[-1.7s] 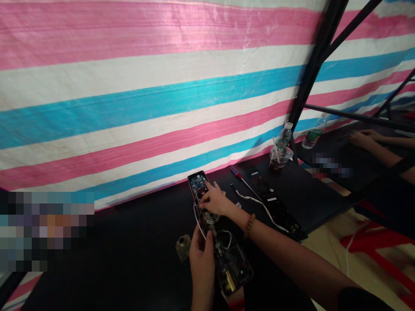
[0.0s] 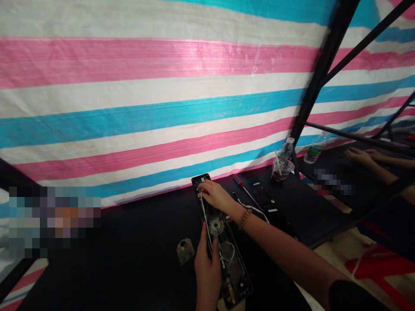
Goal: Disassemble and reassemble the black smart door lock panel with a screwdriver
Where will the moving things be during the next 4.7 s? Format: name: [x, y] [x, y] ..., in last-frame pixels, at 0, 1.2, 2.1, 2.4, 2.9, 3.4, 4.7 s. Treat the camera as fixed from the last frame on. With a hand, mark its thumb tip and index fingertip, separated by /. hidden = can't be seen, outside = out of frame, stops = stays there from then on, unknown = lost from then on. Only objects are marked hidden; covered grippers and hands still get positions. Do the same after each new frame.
brass-colored metal cover plate: [185, 251] [185, 251] [185, 251] [188, 248] [192, 238] [220, 228] [219, 232]
white wrapped cable: [260, 211] [260, 211] [260, 211] [260, 211] [260, 211] [260, 203] [231, 210]
left hand: [217, 238]/[205, 224] [214, 242]/[204, 227] [205, 242]/[196, 230] [186, 247]/[182, 239] [190, 236]/[186, 231] [219, 226]/[217, 220] [220, 232]/[217, 221]
right hand: [199, 193]/[196, 191] [197, 198]/[196, 199] [248, 224]/[243, 219] [239, 217]/[236, 215] [214, 232]/[214, 228] [240, 196]/[238, 192] [214, 193]/[213, 194]

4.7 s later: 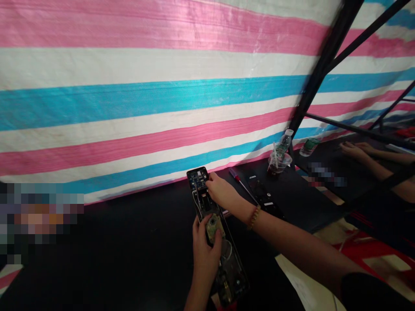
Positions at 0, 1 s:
right hand: [209, 188]/[208, 189] [220, 206]/[215, 189]

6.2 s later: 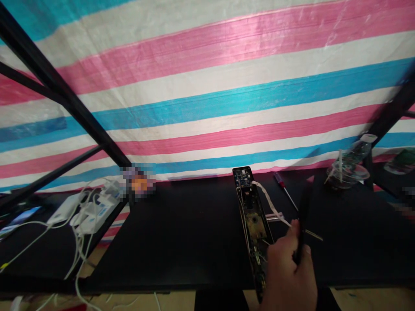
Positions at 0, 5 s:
black lock back plate: [303, 225] [221, 232]
left hand: [309, 244]/[296, 222] [231, 246]/[227, 231]
right hand: [267, 261]/[257, 259] [257, 181]/[251, 180]

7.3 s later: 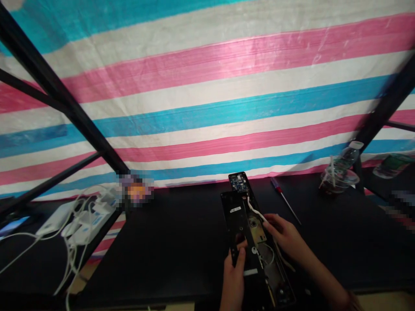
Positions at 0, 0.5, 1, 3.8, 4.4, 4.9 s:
black lock back plate: [242, 246] [257, 254] [262, 259] [255, 224] [254, 229] [254, 228]
white wrapped cable: [267, 223] [271, 230] hidden [267, 234] stops
left hand: [241, 245]/[247, 242] [254, 262]/[260, 266] [254, 263]/[254, 257] [240, 249]/[236, 242] [250, 233]/[237, 218] [244, 228]/[237, 218]
right hand: [264, 222]/[261, 217] [267, 211]/[265, 217] [262, 205]/[264, 214] [266, 229]/[261, 213] [268, 238]/[264, 219] [261, 233]/[260, 215]

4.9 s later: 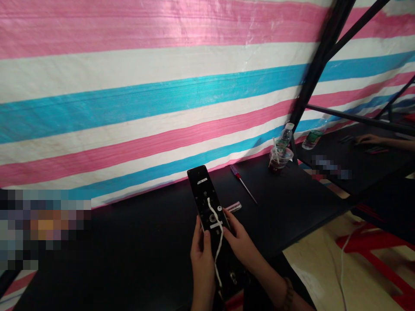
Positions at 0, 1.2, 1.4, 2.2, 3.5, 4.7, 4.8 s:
screwdriver with red and blue handle: [243, 181] [243, 181] [242, 183] [277, 211] [293, 246] [306, 279] [306, 279]
small dark screw: hidden hidden hidden [171, 244] [201, 264] [201, 279] [205, 281]
left hand: [205, 228]/[199, 218] [180, 240]/[178, 234] [148, 240]/[147, 233] [167, 246]/[162, 243] [199, 267]/[196, 270] [200, 279]/[195, 280] [203, 280]/[200, 282]
right hand: [223, 227]/[221, 208] [240, 179]/[246, 176] [237, 179]/[240, 178] [282, 213]/[278, 205] [303, 257]/[287, 244] [339, 287]/[307, 269] outside/[298, 282]

